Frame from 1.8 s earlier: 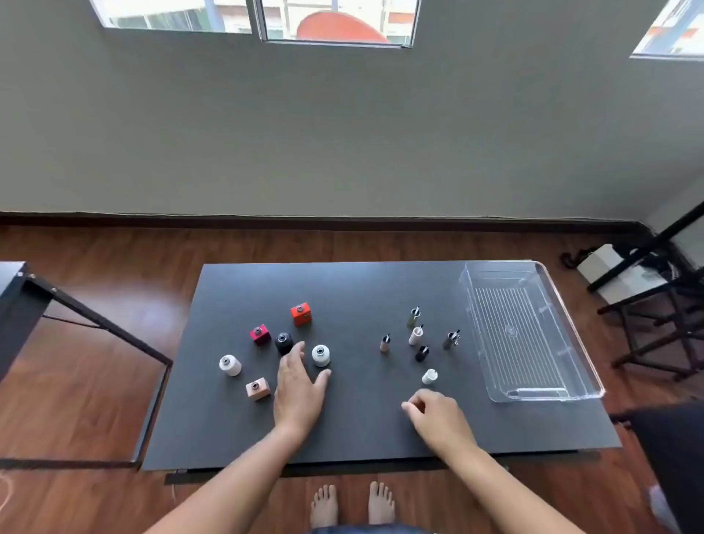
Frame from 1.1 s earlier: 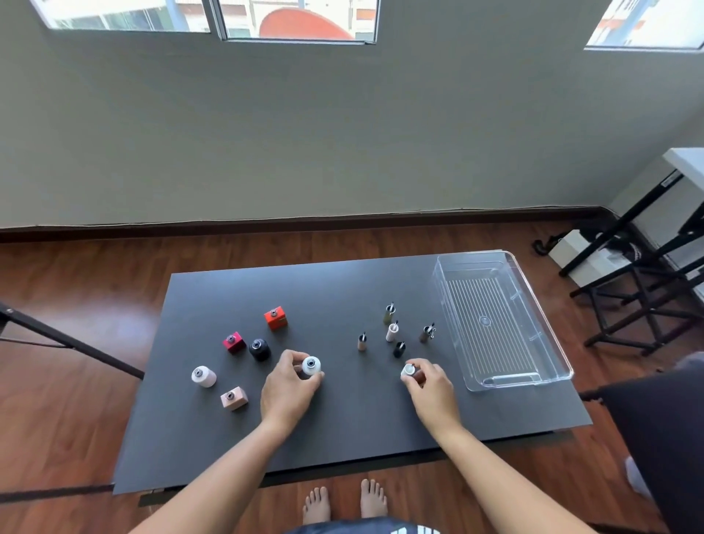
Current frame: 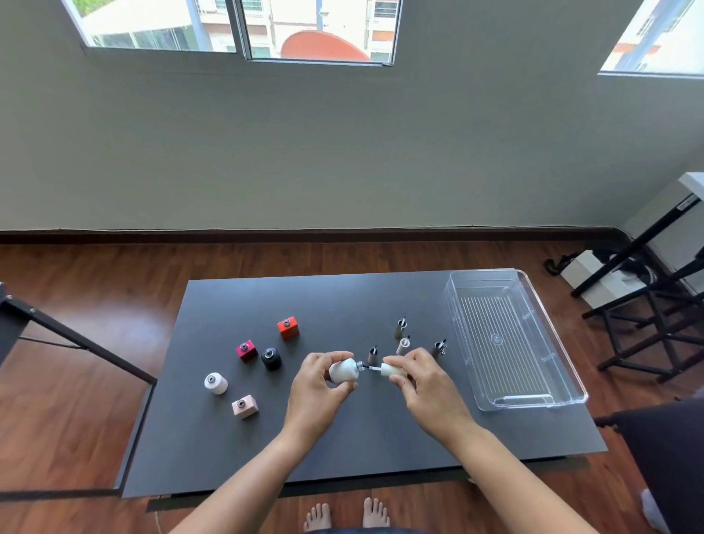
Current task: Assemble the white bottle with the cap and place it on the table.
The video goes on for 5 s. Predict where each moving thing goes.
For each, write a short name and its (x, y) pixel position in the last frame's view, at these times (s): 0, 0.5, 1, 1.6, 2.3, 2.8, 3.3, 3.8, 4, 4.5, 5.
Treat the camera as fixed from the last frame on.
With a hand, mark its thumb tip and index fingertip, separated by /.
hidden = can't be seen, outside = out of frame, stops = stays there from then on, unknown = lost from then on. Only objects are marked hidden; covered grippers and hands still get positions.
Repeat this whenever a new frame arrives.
white round nail polish bottle: (344, 371) (353, 373) (355, 373) (355, 370) (360, 371) (361, 375) (358, 393) (362, 398) (364, 396) (345, 393) (347, 379)
white brush cap: (392, 370) (381, 369) (378, 368) (382, 367) (384, 371) (384, 374) (385, 392) (383, 397) (384, 396) (353, 385) (348, 371)
left hand: (355, 383)/(355, 358) (364, 386)/(363, 357) (364, 388)/(362, 364) (364, 385)/(362, 362) (368, 387)/(367, 365) (370, 392)/(369, 369) (367, 410)/(367, 385) (364, 406)/(363, 384) (366, 404)/(364, 382) (352, 398)/(350, 384) (351, 388)/(348, 373)
right hand: (392, 375)/(383, 360) (386, 372)/(383, 361) (382, 358)/(382, 360) (384, 374)/(386, 364) (388, 356)/(391, 382) (385, 364)/(389, 379) (376, 403)/(378, 384) (387, 396)/(389, 408) (390, 394)/(398, 406) (405, 384)/(404, 384) (404, 370)/(406, 354)

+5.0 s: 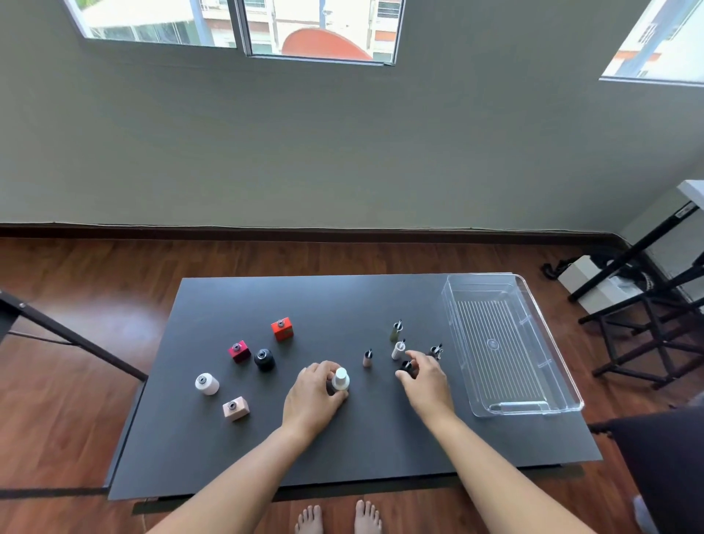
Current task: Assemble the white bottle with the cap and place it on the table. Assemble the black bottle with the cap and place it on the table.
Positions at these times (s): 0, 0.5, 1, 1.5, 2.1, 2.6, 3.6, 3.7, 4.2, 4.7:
black round nail polish bottle: (264, 360) (264, 360) (264, 361) (283, 364) (316, 375) (320, 365) (326, 359) (327, 360) (327, 361) (325, 374)
black brush cap: (407, 367) (410, 379) (388, 374) (371, 375) (359, 352) (374, 340) (354, 346) (355, 349) (358, 355) (354, 371)
left hand: (345, 392)/(342, 376) (303, 387)/(294, 364) (269, 370)/(259, 350) (293, 370)/(277, 361) (330, 386)/(314, 369) (330, 377)/(325, 355) (341, 371)/(337, 345) (341, 371)/(340, 344) (338, 373)/(340, 348) (336, 385)/(337, 361)
right hand: (399, 374)/(402, 358) (395, 379)/(397, 372) (374, 379)/(374, 369) (367, 369)/(362, 370) (362, 353)/(355, 352) (370, 339)/(369, 338) (363, 345)/(361, 332) (361, 346)/(362, 342) (355, 367)/(359, 345) (357, 377)/(352, 366)

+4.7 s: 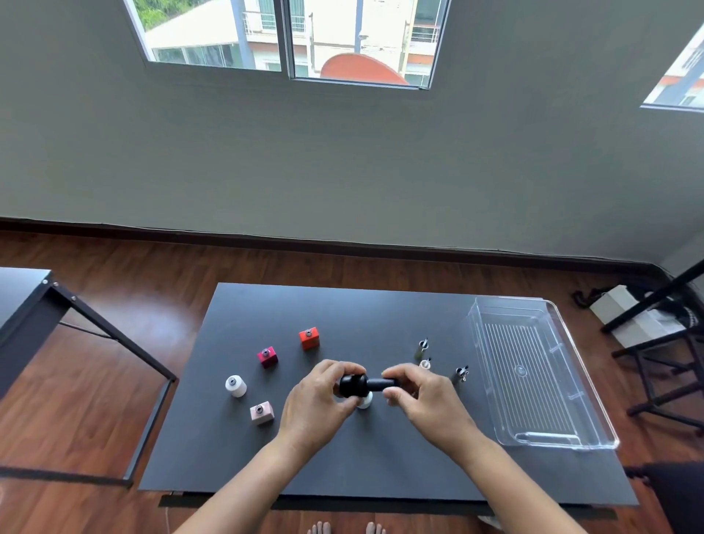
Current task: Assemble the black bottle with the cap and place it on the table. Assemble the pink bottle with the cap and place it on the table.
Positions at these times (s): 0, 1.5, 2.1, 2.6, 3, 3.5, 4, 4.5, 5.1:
black round nail polish bottle: (353, 385) (353, 406) (358, 408) (353, 405) (334, 387) stops
black brush cap: (382, 384) (382, 404) (381, 407) (382, 404) (342, 373) (334, 379) stops
pale pink square nail polish bottle: (262, 413) (262, 413) (262, 413) (262, 413) (262, 413) (262, 413) (259, 415) (256, 417) (294, 384)
pale pink brush cap: (391, 377) (391, 377) (391, 377) (391, 377) (391, 377) (393, 375) (389, 362) (360, 348) (341, 373)
left hand: (362, 398)/(364, 374) (361, 416)/(364, 386) (357, 415)/(361, 390) (358, 416)/(361, 389) (343, 398)/(337, 381) (338, 399)/(335, 382) (287, 415)/(278, 384) (263, 415)/(259, 409) (303, 383)/(303, 373)
right hand: (383, 391)/(379, 379) (371, 417)/(370, 390) (375, 408)/(376, 412) (373, 407)/(369, 401) (394, 385)/(397, 384) (392, 381)/(388, 371) (381, 368)/(383, 361) (352, 353)/(357, 347) (348, 379)/(339, 369)

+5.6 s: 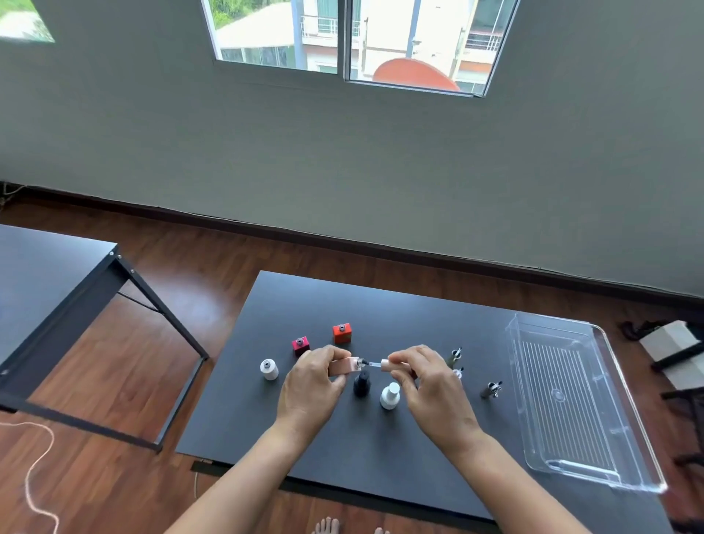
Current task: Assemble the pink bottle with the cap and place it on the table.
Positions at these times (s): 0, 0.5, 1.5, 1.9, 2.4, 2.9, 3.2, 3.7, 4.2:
pale pink square nail polish bottle: (344, 366) (345, 364) (354, 363) (360, 358) (369, 357) (382, 355) (391, 351) (408, 359) (395, 349)
pale pink brush cap: (391, 366) (386, 362) (378, 363) (382, 362) (395, 362) (401, 359) (410, 355) (433, 359) (396, 341)
left hand: (346, 369)/(349, 359) (348, 365)/(350, 354) (357, 367)/(362, 354) (362, 363)/(368, 348) (370, 358)/(376, 346) (381, 356)/(389, 346) (394, 352)/(393, 344) (410, 364)/(421, 354) (394, 342)/(389, 342)
right hand: (394, 369)/(388, 362) (390, 364)/(382, 355) (390, 356)/(395, 376) (394, 358)/(398, 370) (396, 362)/(398, 355) (404, 363)/(402, 350) (417, 356)/(410, 356) (445, 366)/(441, 352) (464, 387)/(470, 370)

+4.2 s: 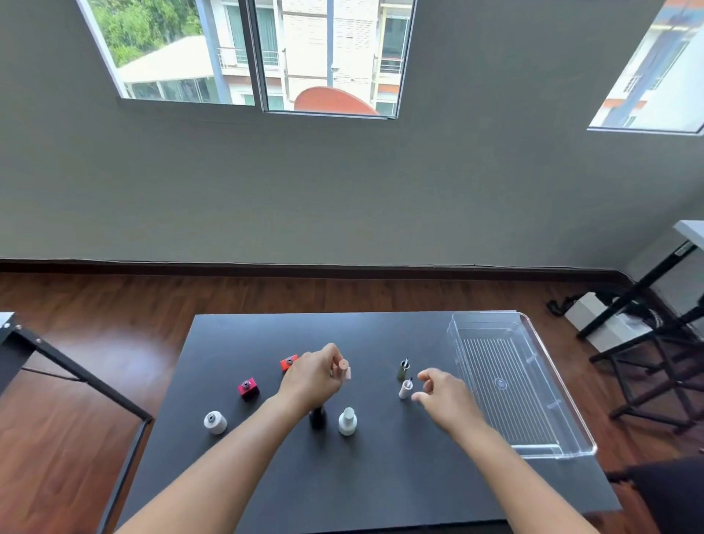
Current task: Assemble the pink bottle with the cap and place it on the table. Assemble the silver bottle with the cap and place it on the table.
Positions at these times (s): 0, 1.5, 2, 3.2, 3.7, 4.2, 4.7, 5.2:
pale pink square nail polish bottle: (342, 373) (341, 392) stops
pale pink brush cap: (343, 364) (343, 380) stops
silver round nail polish bottle: (216, 423) (216, 423) (216, 423) (290, 379) (306, 372) (320, 363) (329, 361) (332, 357)
silver brush cap: (406, 389) (386, 372) (329, 363) (328, 376) (333, 367) (341, 360) (351, 360) (352, 356)
left hand: (342, 366)/(336, 367) (313, 392)/(317, 381) (227, 428)/(203, 399) (296, 379)/(286, 373) (312, 373)/(306, 366) (329, 366)/(325, 354) (337, 367)/(337, 355) (341, 363)/(339, 350)
right hand: (415, 396)/(419, 378) (384, 381)/(388, 376) (332, 371)/(329, 353) (341, 379)/(334, 369) (343, 369)/(337, 358) (353, 345)/(369, 376) (361, 354)/(364, 363) (363, 347)/(372, 355)

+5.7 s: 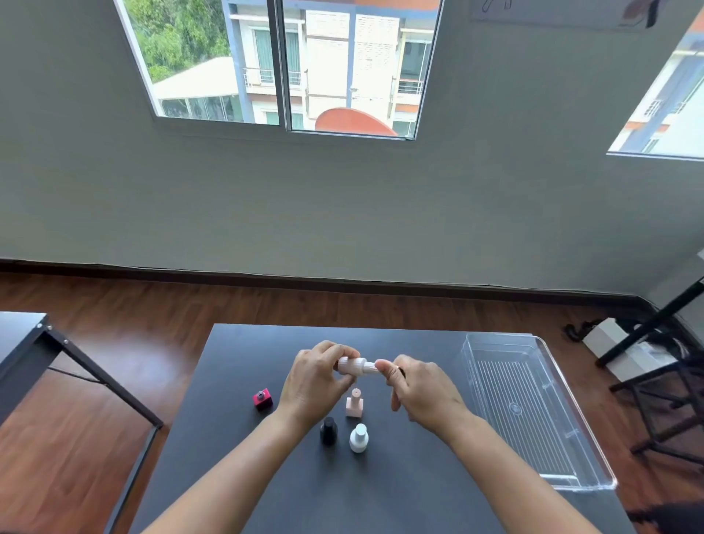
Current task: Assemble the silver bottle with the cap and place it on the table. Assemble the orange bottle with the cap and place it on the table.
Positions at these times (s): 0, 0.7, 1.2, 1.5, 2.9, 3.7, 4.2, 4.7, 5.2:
silver round nail polish bottle: (351, 366) (355, 366) (357, 372) (357, 376) (329, 401) stops
silver brush cap: (371, 368) (383, 368) (379, 375) (378, 378) (329, 388) stops
orange square nail polish bottle: (304, 375) (304, 375) (304, 375) (304, 375) (304, 375) (304, 375) (304, 375) (307, 377) (306, 357)
gold brush cap: hidden hidden hidden hidden (416, 389) (399, 366) (373, 361) (369, 356) (359, 348)
left hand: (358, 373)/(357, 359) (359, 378)/(362, 355) (359, 375)/(365, 360) (361, 376)/(364, 364) (324, 391)/(326, 400) (319, 393)/(328, 385) (295, 387)/(290, 364) (303, 380)/(302, 369) (310, 366)/(304, 356)
right hand: (380, 358)/(391, 380) (379, 376)/(382, 359) (382, 376)/(390, 394) (381, 377)/(393, 390) (418, 391)/(413, 379) (396, 372)/(391, 358) (367, 361)/(360, 350) (362, 367)/(359, 346) (362, 360)/(358, 344)

